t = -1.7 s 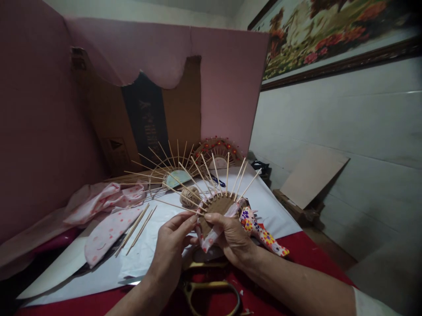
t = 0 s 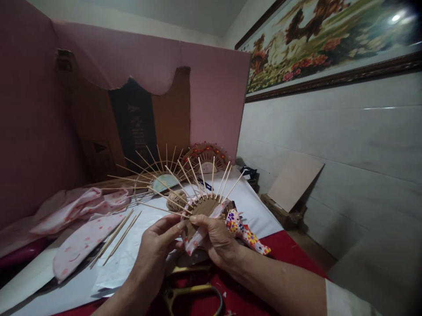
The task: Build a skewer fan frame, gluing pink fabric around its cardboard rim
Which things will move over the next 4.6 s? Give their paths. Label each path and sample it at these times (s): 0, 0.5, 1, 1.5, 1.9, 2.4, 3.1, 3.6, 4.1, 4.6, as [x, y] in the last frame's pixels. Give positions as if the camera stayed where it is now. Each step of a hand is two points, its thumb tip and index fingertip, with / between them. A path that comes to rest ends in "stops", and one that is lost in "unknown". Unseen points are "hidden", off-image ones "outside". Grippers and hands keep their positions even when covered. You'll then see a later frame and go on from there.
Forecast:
left hand: [188, 222]/[184, 219] [189, 223]/[184, 221] [189, 222]/[184, 221] [187, 223]/[184, 220] [187, 222]/[184, 220] [184, 220]/[183, 219] [177, 212]/[177, 216] stops
right hand: [192, 219]/[195, 217] [192, 218]/[194, 218] [193, 219]/[195, 215] [193, 218]/[196, 217] [196, 211]/[193, 211] [195, 211]/[192, 210] [194, 211]/[190, 207] stops

